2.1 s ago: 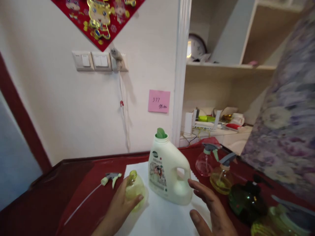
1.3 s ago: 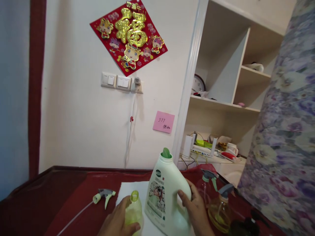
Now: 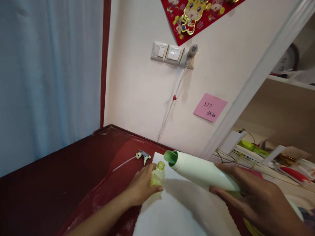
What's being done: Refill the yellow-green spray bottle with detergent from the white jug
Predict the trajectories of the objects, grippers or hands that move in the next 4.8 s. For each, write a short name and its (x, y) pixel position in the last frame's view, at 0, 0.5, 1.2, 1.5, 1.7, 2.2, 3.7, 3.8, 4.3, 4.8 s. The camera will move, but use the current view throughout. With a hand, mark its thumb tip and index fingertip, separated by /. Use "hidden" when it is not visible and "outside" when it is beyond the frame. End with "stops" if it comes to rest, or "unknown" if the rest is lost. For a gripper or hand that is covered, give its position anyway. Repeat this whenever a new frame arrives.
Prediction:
white detergent jug: (221, 182) (220, 180) (220, 176) (219, 176) (219, 175) (219, 174) (218, 171) stops
right hand: (215, 188)/(216, 169) (216, 185)/(213, 168) (216, 185)/(211, 170) (214, 184)/(208, 170) (215, 182)/(209, 169) (215, 182)/(209, 168) (216, 182)/(208, 167) (217, 182)/(209, 167) stops

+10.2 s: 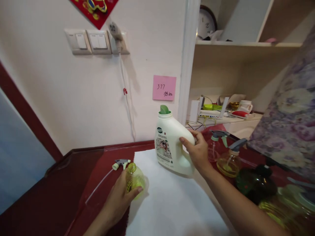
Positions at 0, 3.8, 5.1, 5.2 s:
yellow-green spray bottle: (135, 182) hidden (161, 199) (162, 200)
grey and green spray trigger head with tube: (121, 164) (114, 130) (158, 178) (158, 179)
left hand: (139, 184)/(134, 165) (118, 131)/(119, 130) (162, 183)/(155, 172) (162, 183)/(155, 172)

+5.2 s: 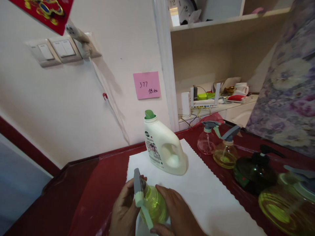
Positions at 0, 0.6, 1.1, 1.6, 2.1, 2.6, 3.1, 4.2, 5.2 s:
yellow-green spray bottle: (155, 206) (155, 205) (157, 208) (146, 215) (141, 219) (143, 216) (136, 224) (135, 227) (140, 220)
grey and green spray trigger head with tube: (139, 189) (140, 192) (146, 191) (148, 192) (137, 192) (134, 187) (138, 184) (139, 183) (141, 181)
left hand: (144, 193)/(141, 179) (147, 194)/(141, 180) (147, 195)/(145, 181) (150, 195)/(152, 182) (149, 203)/(150, 189) (152, 197)/(149, 185) (153, 212)/(148, 178) (138, 201)/(154, 192) (147, 198)/(153, 178)
right hand: (157, 235)/(153, 188) (158, 232)/(153, 187) (160, 232)/(155, 188) (159, 192)/(139, 185) (140, 194)/(136, 192) (136, 189)/(132, 188) (140, 189)/(136, 185) (140, 186)/(137, 183) (147, 188)/(138, 169)

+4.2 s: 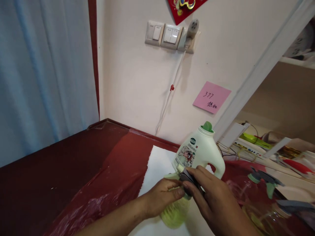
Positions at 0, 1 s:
left hand: (191, 192)/(196, 194) (192, 195)/(197, 181)
right hand: (188, 180)/(182, 174) (193, 186)/(189, 164)

